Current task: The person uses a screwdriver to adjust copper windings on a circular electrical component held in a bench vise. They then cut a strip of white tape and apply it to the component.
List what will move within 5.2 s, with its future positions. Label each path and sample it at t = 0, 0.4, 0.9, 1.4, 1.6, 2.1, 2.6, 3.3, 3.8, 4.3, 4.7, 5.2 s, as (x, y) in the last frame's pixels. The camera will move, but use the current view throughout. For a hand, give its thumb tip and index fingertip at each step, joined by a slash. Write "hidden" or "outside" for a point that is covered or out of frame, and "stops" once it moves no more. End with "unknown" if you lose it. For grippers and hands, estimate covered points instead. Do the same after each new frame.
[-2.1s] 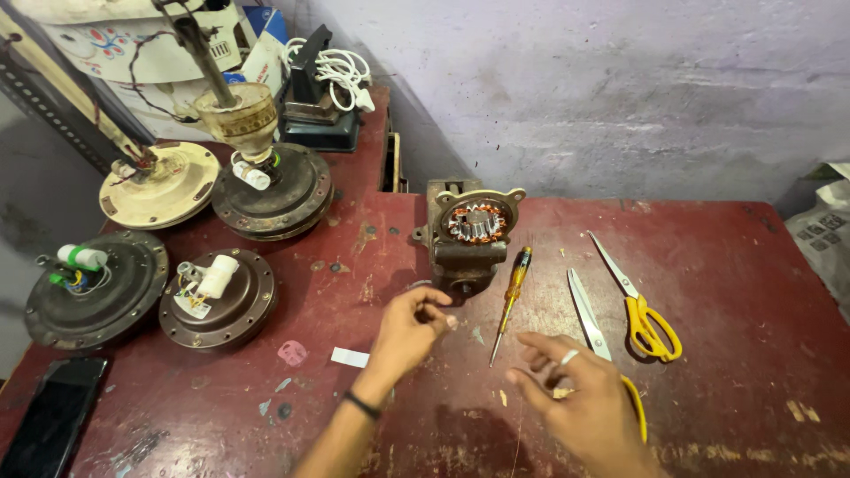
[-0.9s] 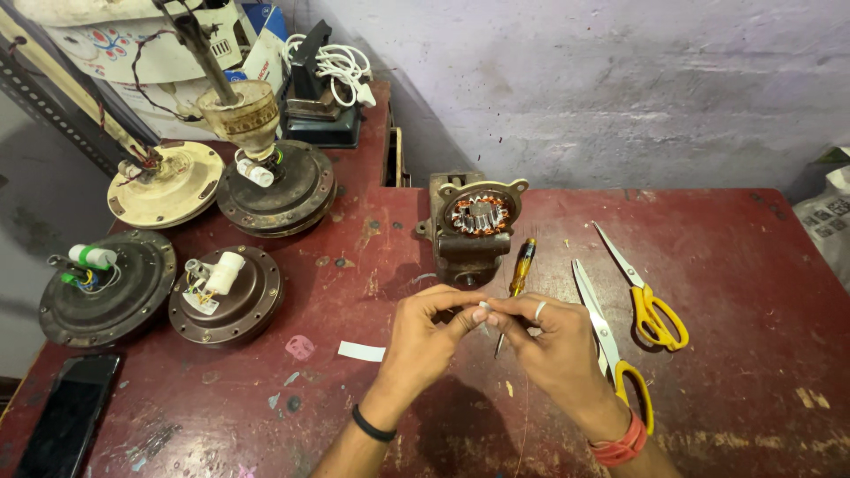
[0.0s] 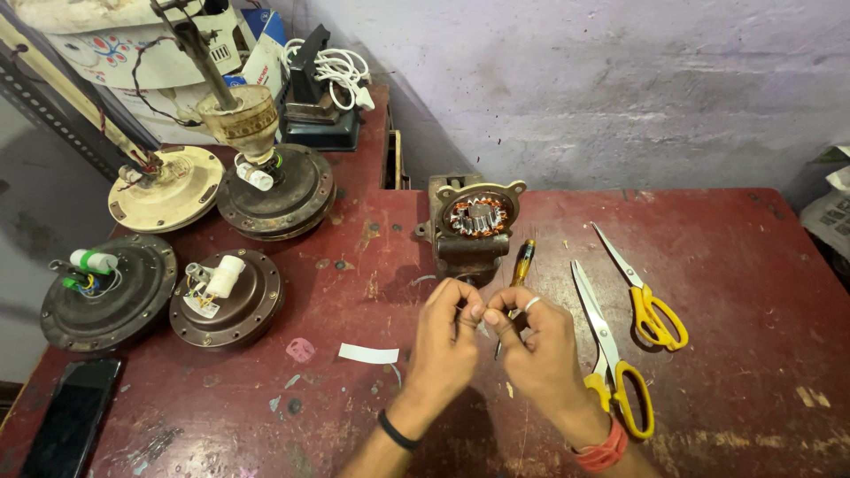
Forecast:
small folded white insulation piece: (481, 316) (484, 313) (485, 290) (489, 235) (481, 230) (472, 224) stops
left hand: (475, 302)/(473, 309) (472, 306)/(467, 310) (471, 299)/(458, 276) (474, 247)/(452, 197) (475, 236)/(461, 195) (470, 234)/(468, 207) (437, 231)/(467, 209) (464, 234)/(469, 211) stops
right hand: (489, 312)/(491, 314) (507, 306)/(491, 323) (499, 295)/(491, 301) (489, 245)/(497, 235) (483, 244)/(490, 231) (474, 236)/(479, 221) (472, 234)/(477, 221) (471, 232)/(476, 219) (470, 234)/(475, 221) (470, 230)/(474, 219) stops

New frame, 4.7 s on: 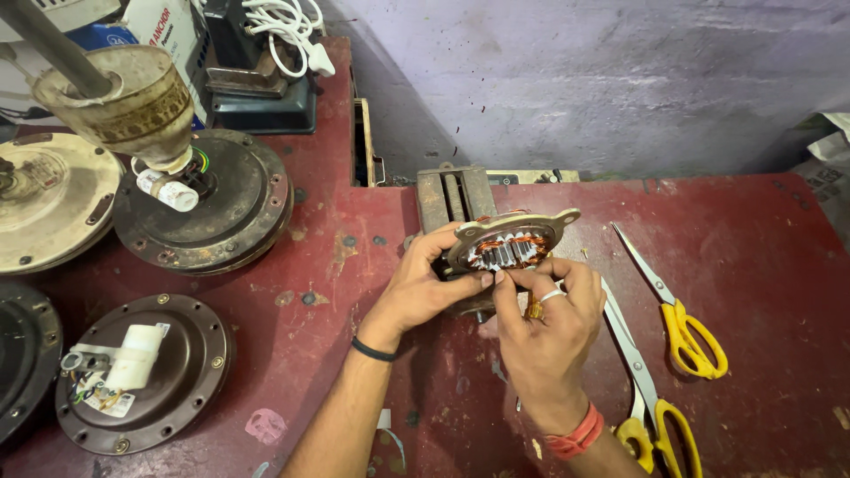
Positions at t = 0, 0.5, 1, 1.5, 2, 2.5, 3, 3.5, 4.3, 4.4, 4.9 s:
white tape strip: (384, 418) (384, 418) (384, 418) (384, 418) (384, 418) (384, 418) (384, 418) (388, 441) (380, 427) stops
left hand: (492, 280)/(493, 250) (490, 279)/(495, 246) (486, 277)/(491, 252) (488, 278)/(493, 251) (492, 280)/(497, 242) (493, 284)/(494, 231) (395, 402)/(385, 322) (387, 451)/(396, 408) (448, 232)/(486, 223) (448, 235)/(486, 227) (442, 250)/(478, 224)
right hand: (502, 283)/(512, 273) (498, 280)/(510, 276) (502, 275)/(513, 276) (508, 284)/(518, 275) (509, 276)/(519, 269) (509, 272)/(522, 267) (588, 356)/(601, 343) (594, 429)/(597, 408) (557, 287)/(554, 280) (554, 284)/(551, 278) (533, 310)/(534, 293)

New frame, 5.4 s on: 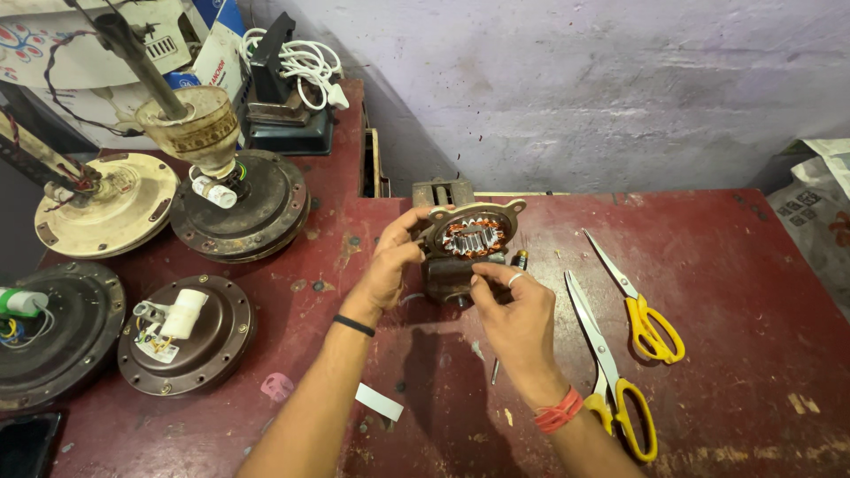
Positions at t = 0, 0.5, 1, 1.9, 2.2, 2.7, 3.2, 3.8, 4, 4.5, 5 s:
left hand: (418, 256)/(446, 214) (415, 250)/(449, 219) (417, 246)/(449, 219) (454, 205)/(466, 205) (457, 216)/(471, 212) (459, 206)/(467, 201) (420, 239)/(455, 227) (424, 249)/(452, 225) stops
right hand: (477, 278)/(478, 263) (476, 281)/(475, 264) (458, 269)/(476, 255) (465, 254)/(470, 239) (464, 255)/(467, 238) (462, 257)/(468, 248) (460, 255)/(464, 245) (459, 250)/(465, 241) (459, 251)/(463, 243) (458, 256)/(465, 246) (452, 260)/(457, 249)

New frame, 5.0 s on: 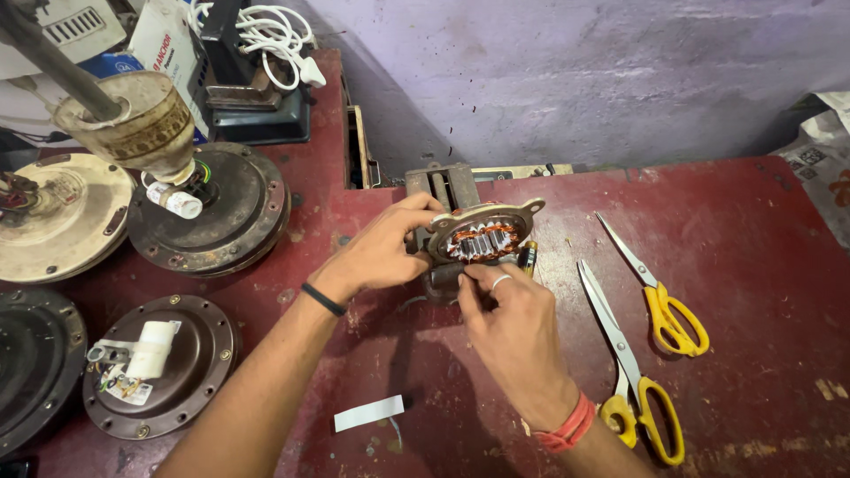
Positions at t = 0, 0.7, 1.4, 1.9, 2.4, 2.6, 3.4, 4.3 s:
left hand: (423, 264)/(454, 233) (477, 275)/(465, 225) (478, 275)/(462, 228) (468, 277)/(464, 226) (468, 279)/(466, 229) (477, 269)/(462, 223) (474, 268)/(460, 227) (484, 289)/(477, 298)
right hand: (463, 282)/(468, 267) (466, 302)/(466, 282) (467, 313)/(467, 295) (466, 319)/(465, 302) (465, 317)/(465, 300) (470, 319)/(470, 301) (496, 273)/(546, 191) (492, 268)/(505, 197)

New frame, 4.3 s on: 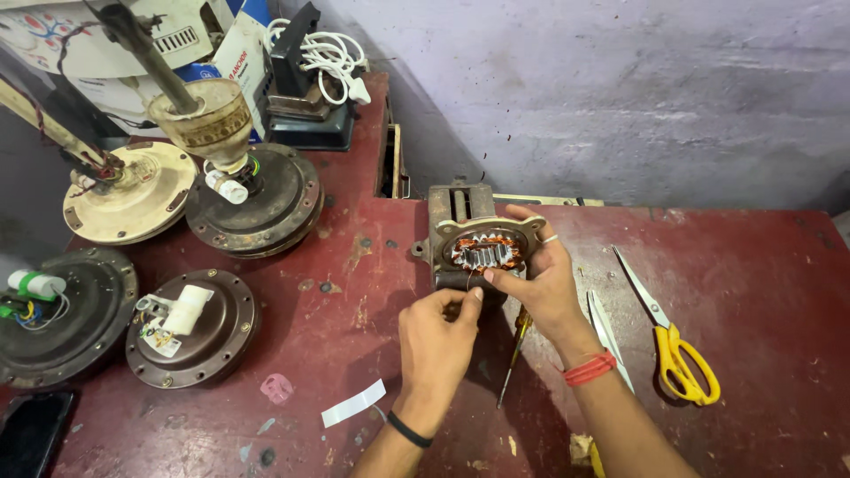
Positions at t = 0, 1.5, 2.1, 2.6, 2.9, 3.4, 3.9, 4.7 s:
yellow screwdriver: (521, 329) (521, 329) (521, 329) (521, 329) (521, 329) (521, 329) (518, 317) (523, 136)
thin copper wire piece: (470, 280) (470, 279) (466, 283) (480, 302) stops
left hand: (475, 290)/(470, 299) (468, 286)/(472, 317) (469, 290)/(463, 310) (480, 267)/(461, 220) (477, 269)/(467, 225) (473, 261)/(463, 231) (476, 264)/(463, 238) (481, 256)/(468, 226)
right hand: (486, 273)/(507, 210) (488, 275)/(498, 229) (478, 276)/(486, 237) (491, 271)/(506, 216) (487, 268)/(500, 217) (598, 294)/(594, 278) (522, 338)/(527, 346) (514, 166)/(515, 161)

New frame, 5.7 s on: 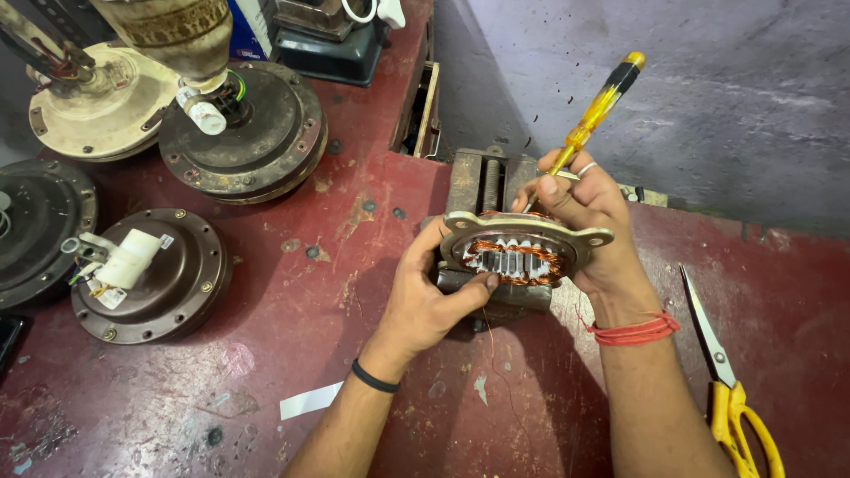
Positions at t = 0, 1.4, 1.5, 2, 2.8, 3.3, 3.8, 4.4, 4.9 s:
white tape strip: (312, 400) (312, 400) (312, 400) (312, 400) (312, 400) (312, 400) (312, 400) (316, 430) (381, 400)
yellow screwdriver: (576, 139) (591, 133) (592, 135) (623, 207) outside stops
large yellow-handled scissors: (643, 459) (643, 459) (643, 459) (643, 459) (643, 459) (643, 459) (643, 459) (643, 459) outside
thin copper wire piece: (489, 329) (471, 332) hidden hidden hidden hidden hidden outside outside
left hand: (491, 281)/(484, 234) (460, 344)/(462, 341) (460, 367)/(463, 356) (483, 292)/(462, 202) (485, 309)/(492, 255) (485, 306)/(494, 258) (486, 313)/(494, 254) (329, 459)/(343, 398) (366, 405)/(361, 380)
right hand: (547, 178)/(542, 164) (546, 185)/(554, 168) (545, 184)/(553, 168) (608, 245)/(595, 246) (511, 301)/(561, 246) (506, 300)/(550, 249) (505, 314)/(558, 247) outside outside

